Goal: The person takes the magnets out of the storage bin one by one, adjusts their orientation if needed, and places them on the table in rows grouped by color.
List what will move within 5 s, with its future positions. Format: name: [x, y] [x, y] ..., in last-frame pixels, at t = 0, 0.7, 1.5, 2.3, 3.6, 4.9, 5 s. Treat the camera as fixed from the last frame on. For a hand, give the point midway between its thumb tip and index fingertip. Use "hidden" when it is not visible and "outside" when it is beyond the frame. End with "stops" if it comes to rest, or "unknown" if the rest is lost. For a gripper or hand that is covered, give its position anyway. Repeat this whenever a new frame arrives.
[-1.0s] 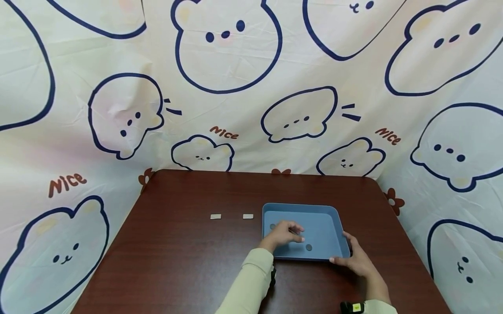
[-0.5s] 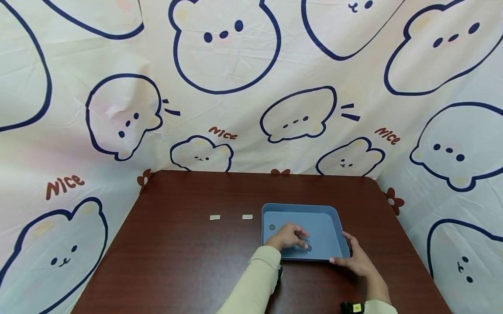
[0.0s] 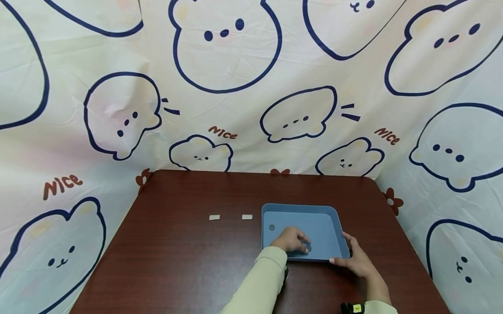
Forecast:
small round gray magnet: [309, 248] [308, 249] [307, 246] [306, 240] [279, 243] [248, 239] [247, 239]
left hand: [304, 248] [303, 250] [302, 249] [302, 242] [275, 245] [243, 239] [242, 239]

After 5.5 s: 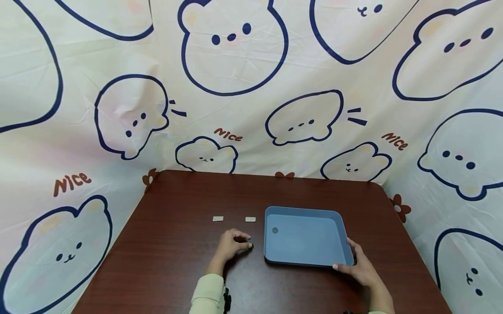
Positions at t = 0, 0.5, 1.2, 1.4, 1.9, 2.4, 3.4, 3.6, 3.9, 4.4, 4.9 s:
left hand: [246, 242] [247, 242] [245, 244] [247, 241] [255, 235] [270, 231] [287, 230] [287, 230] [288, 229] [291, 231] [291, 227]

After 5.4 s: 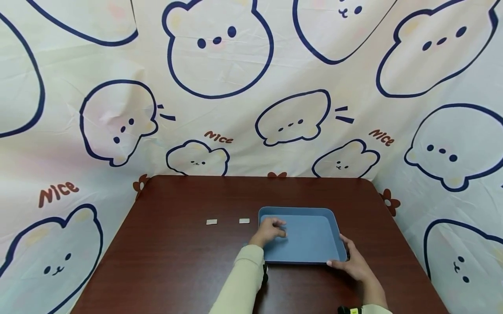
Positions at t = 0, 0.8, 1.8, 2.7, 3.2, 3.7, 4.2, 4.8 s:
small round gray magnet: hidden [282, 232] [286, 234] [287, 236] [280, 241] [264, 240] [248, 239] [229, 239]
left hand: [282, 230] [281, 234] [282, 236] [283, 238] [275, 242] [260, 242] [243, 241] [223, 240]

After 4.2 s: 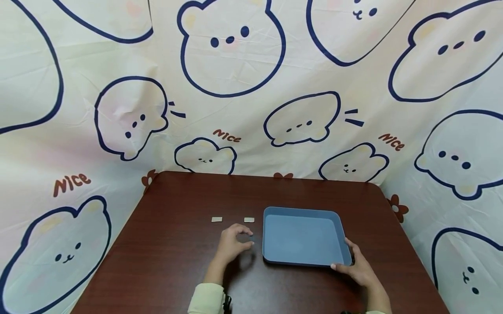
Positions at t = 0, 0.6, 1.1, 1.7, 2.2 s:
small round gray magnet: [253, 238] [234, 237] [222, 240] [213, 241] [212, 242]
left hand: [248, 239] [228, 238] [217, 240] [208, 242] [206, 244]

